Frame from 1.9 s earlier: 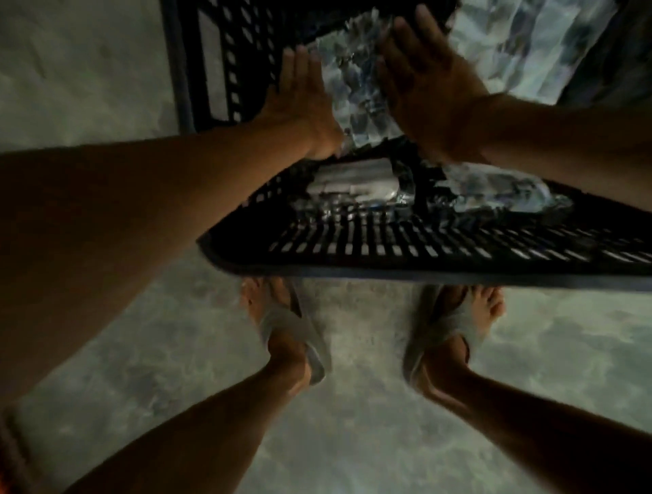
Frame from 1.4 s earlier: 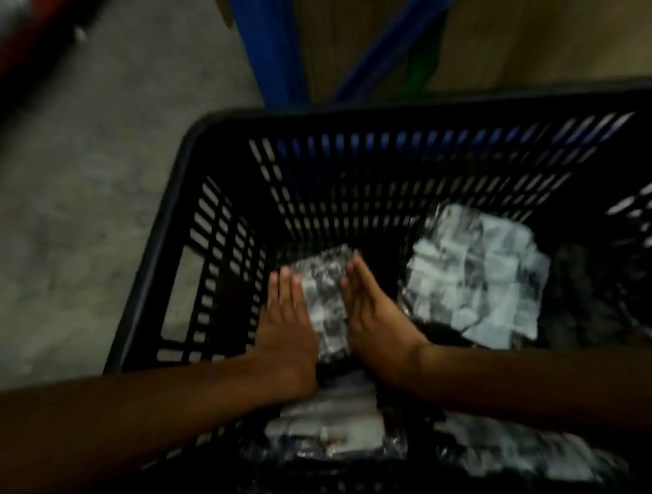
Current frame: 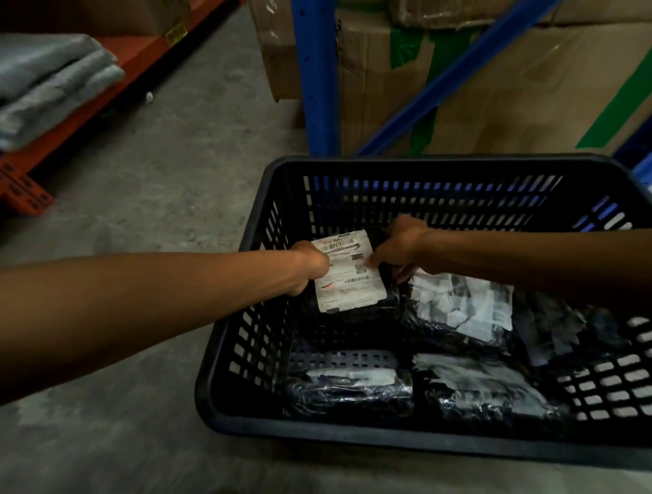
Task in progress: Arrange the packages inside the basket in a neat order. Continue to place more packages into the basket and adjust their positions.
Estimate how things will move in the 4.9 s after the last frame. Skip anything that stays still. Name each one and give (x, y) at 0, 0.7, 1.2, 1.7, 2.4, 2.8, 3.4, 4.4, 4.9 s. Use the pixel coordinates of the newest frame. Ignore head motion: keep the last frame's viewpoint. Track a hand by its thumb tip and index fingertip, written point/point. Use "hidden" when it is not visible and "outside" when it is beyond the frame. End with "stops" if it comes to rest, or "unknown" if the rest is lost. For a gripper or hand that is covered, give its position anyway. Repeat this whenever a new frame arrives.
small black wrapped package with white label: (348, 273) (342, 298) (346, 328) (346, 328) (346, 328) (346, 328) hidden hidden hidden
ribbed black wrapped package with white label: (349, 392) (349, 392) (356, 383) (371, 301) (345, 284) (346, 281) (341, 331) stops
large black wrapped package with white label: (461, 306) (461, 306) (461, 306) (461, 306) (461, 306) (461, 306) (450, 282) (386, 303) (341, 266)
left hand: (322, 263)/(317, 259) (324, 290)/(322, 278) (322, 407)/(306, 396) (344, 220)/(345, 263) (327, 279)/(324, 268) (358, 294)/(336, 240) (420, 322)/(445, 271) (381, 262)/(378, 281) (326, 253)/(318, 246)
right hand: (363, 265)/(376, 257) (366, 282)/(367, 271) (391, 409)/(370, 378) (422, 232)/(399, 257) (358, 275)/(360, 266) (401, 257)/(399, 255) (496, 334)/(479, 279) (413, 274)/(411, 269) (355, 235)/(371, 224)

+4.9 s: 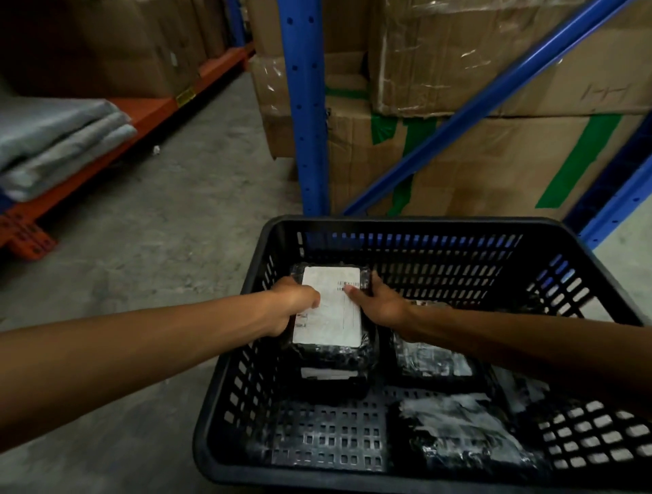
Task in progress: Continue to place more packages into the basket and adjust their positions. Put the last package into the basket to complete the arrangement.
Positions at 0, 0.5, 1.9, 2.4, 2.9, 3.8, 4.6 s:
black wrapped package with smudged label: (433, 356) (434, 334) (461, 330) (440, 331) (435, 335) (484, 363) (484, 363)
black wrapped package with QR label: (464, 433) (464, 433) (464, 433) (464, 433) (464, 433) (483, 424) (446, 323)
left hand: (316, 304)/(309, 296) (441, 361)/(432, 321) (407, 266)/(413, 291) (412, 321)/(401, 313) (412, 337)/(385, 307) (446, 382)/(438, 394) (418, 298)/(414, 305)
right hand: (343, 286)/(358, 274) (458, 359)/(451, 330) (463, 303)/(459, 311) (438, 309)/(441, 310) (439, 329)/(445, 322) (509, 405)/(491, 399) (456, 307)/(462, 303)

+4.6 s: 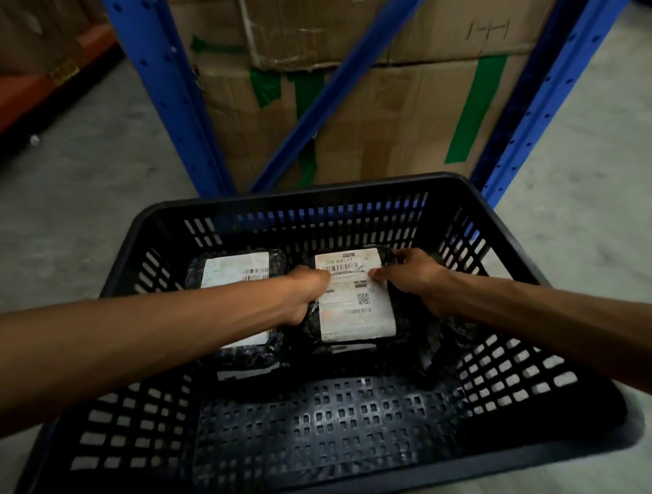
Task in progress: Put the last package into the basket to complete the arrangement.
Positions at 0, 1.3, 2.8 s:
black wrapped package with QR label: (354, 297) (355, 319) (355, 319)
black wrapped package with plain label: (450, 331) (449, 325) (346, 279)
left hand: (330, 274)/(330, 281) (447, 384)/(424, 381) (324, 279)/(319, 268)
right hand: (370, 277)/(374, 272) (453, 327)/(428, 320) (354, 261)/(357, 262)

